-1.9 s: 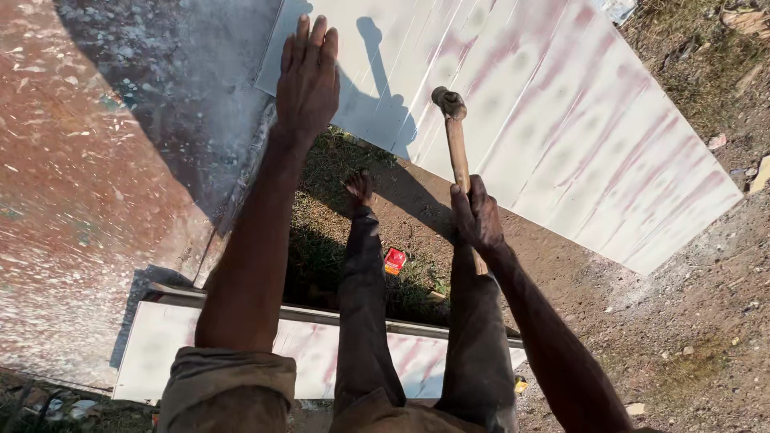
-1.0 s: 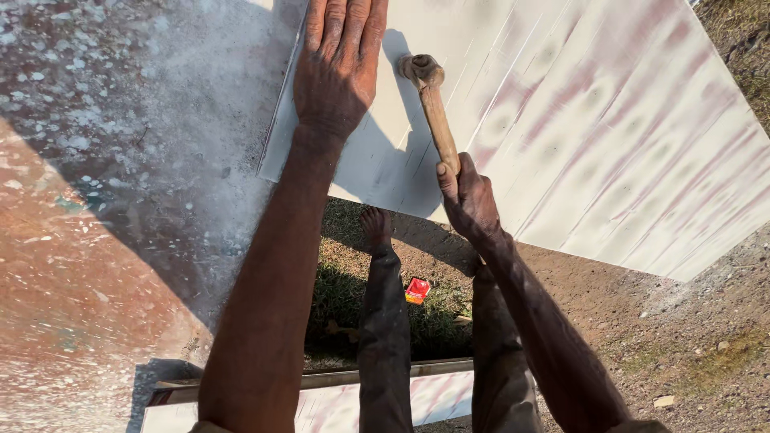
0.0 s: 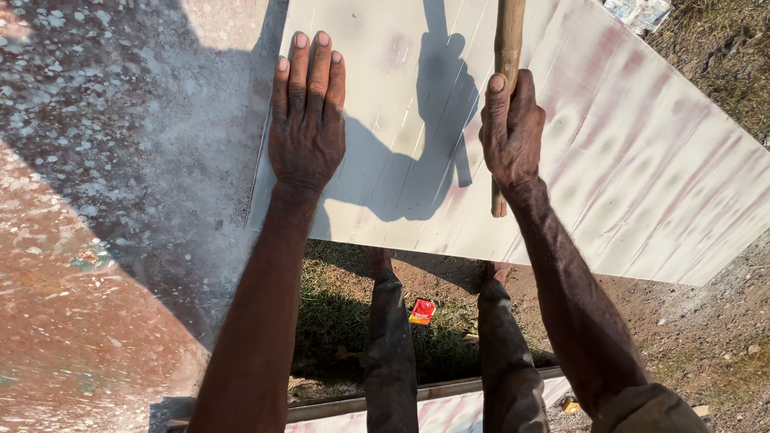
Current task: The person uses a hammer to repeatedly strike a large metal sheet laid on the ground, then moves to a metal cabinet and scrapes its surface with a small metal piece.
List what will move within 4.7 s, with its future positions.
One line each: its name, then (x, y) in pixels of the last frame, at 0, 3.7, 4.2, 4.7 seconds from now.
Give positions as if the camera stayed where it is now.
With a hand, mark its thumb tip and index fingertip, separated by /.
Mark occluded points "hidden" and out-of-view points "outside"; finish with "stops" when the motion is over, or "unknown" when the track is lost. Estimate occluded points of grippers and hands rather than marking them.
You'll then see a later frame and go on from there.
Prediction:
ball-peen hammer with wooden handle: (507, 60) (451, 253) (475, 214) (503, 167)
left hand: (324, 95)/(331, 56) (385, 128)/(377, 93) (401, 131)/(387, 82) (392, 137)/(381, 88)
right hand: (494, 83)/(493, 99) (453, 278)/(447, 274) (476, 237)/(468, 237) (504, 187)/(492, 196)

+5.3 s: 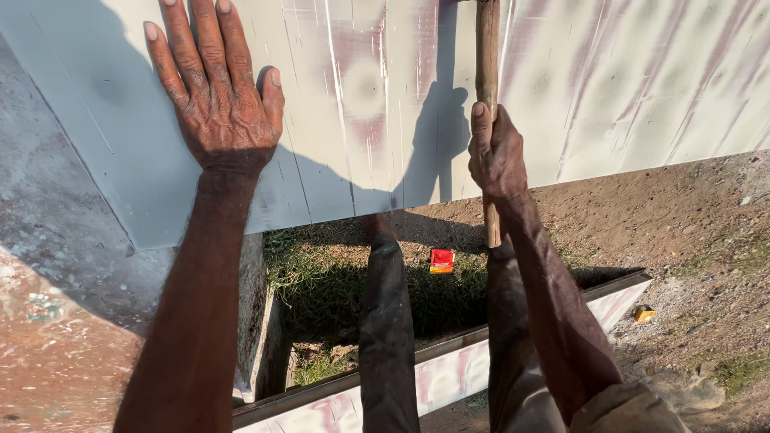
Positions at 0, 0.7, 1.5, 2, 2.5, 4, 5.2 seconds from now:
ball-peen hammer with wooden handle: (487, 90) (451, 163) (501, 106) (490, 122) (469, 230) (543, 228) (528, 107)
left hand: (274, 71)/(220, 7) (259, 81)/(220, 39) (375, 72)/(344, 11) (362, 82)/(333, 26) (349, 76)/(323, 12) (394, 84)/(382, 31) (396, 81)/(395, 26)
right hand: (489, 109)/(480, 130) (459, 190)/(451, 193) (495, 140)/(487, 152) (486, 149)/(476, 156) (464, 244)/(463, 246) (519, 245)/(507, 239) (527, 130)/(508, 140)

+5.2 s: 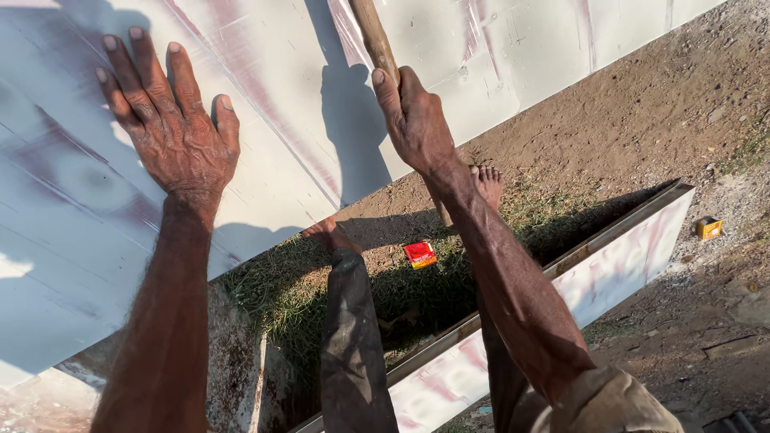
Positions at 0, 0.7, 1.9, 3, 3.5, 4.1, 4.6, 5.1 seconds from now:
ball-peen hammer with wooden handle: (384, 60) (471, 145) (514, 133) (508, 99) (506, 109) (506, 120) (554, 139) (542, 92)
left hand: (213, 104)/(170, 50) (327, 86)/(302, 25) (322, 90)/(304, 29) (326, 90)/(307, 32) (326, 89)/(312, 34) (329, 90)/(311, 32) (395, 64)/(393, 2) (396, 70)/(402, 7)
right hand: (386, 89)/(391, 105) (475, 169)/(465, 177) (508, 154)/(494, 157) (507, 121)/(490, 129) (504, 129)/(488, 142) (502, 144)/(486, 153) (549, 158)/(533, 170) (548, 109)/(534, 119)

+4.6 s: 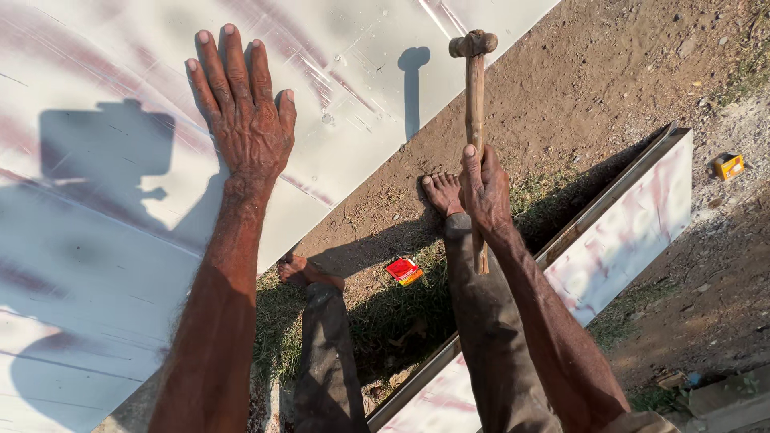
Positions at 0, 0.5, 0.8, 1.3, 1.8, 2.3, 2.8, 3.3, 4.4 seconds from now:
ball-peen hammer with wooden handle: (475, 132) (452, 86) (431, 51) (472, 42) (520, 61) outside (514, 41) outside outside
left hand: (279, 108)/(245, 54) (283, 113)/(251, 59) (290, 106)/(255, 59) (305, 109)/(274, 63) (281, 119)/(253, 74) (275, 128)/(248, 86) (331, 83)/(292, 26) (420, 44)/outside (424, 46)/outside
right hand: (471, 155)/(467, 168) (457, 105)/(457, 112) (439, 72)/(443, 86) (469, 72)/(465, 93) (523, 84)/(510, 107) outside/(479, 26) (516, 60)/(505, 83) outside/(538, 22) outside

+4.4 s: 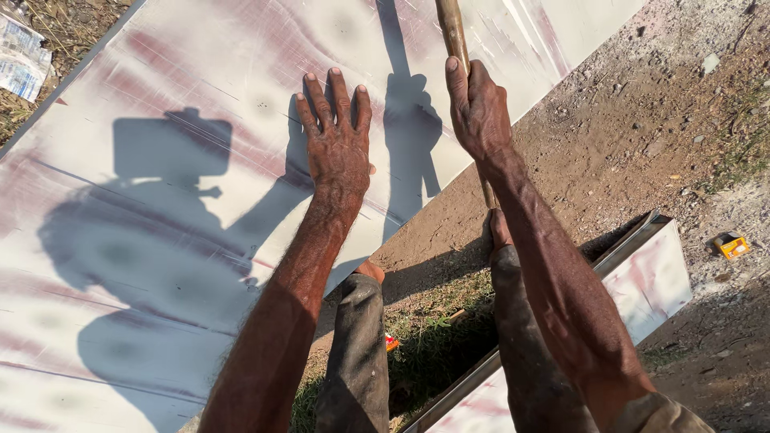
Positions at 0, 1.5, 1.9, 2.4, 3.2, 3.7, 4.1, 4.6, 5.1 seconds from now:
ball-peen hammer with wooden handle: (457, 51) (578, 55) (602, 4) outside outside (619, 30) (609, 241) outside (643, 414)
left hand: (372, 169)/(359, 88) (400, 120)/(376, 65) (402, 121)/(381, 66) (412, 125)/(390, 73) (414, 125)/(395, 73) (402, 122)/(386, 68) (406, 129)/(388, 74) (501, 290)/(476, 238) outside
right hand: (452, 70)/(452, 90) (575, 81)/(554, 99) (592, 3)/(569, 31) outside outside (633, 17)/(607, 45) (607, 248)/(587, 263) outside (632, 419)/(595, 414)

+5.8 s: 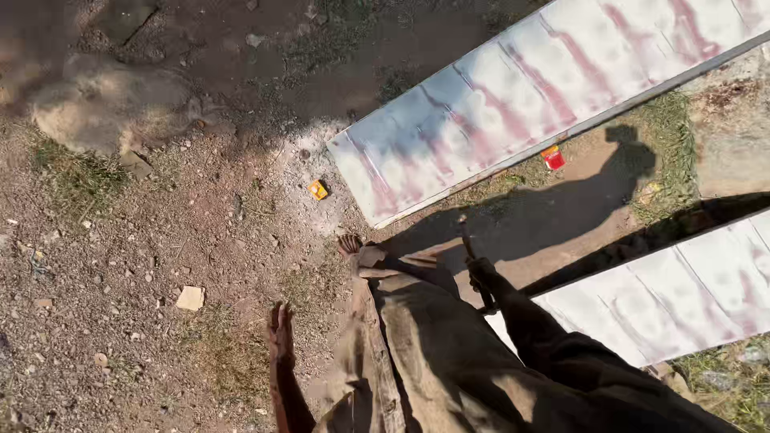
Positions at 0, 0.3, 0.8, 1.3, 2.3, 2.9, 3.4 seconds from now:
ball-peen hammer with wooden handle: (472, 255) (411, 229) (360, 213) (334, 180) (402, 73) outside outside
left hand: (281, 306)/(280, 299) (252, 290)/(251, 289) (158, 122)/(160, 126) (239, 32)/(243, 36) outside outside outside
right hand: (459, 249)/(469, 267) (402, 234)/(410, 251) (349, 210)/(342, 232) (332, 159)/(316, 178) (403, 60)/(387, 69) outside outside

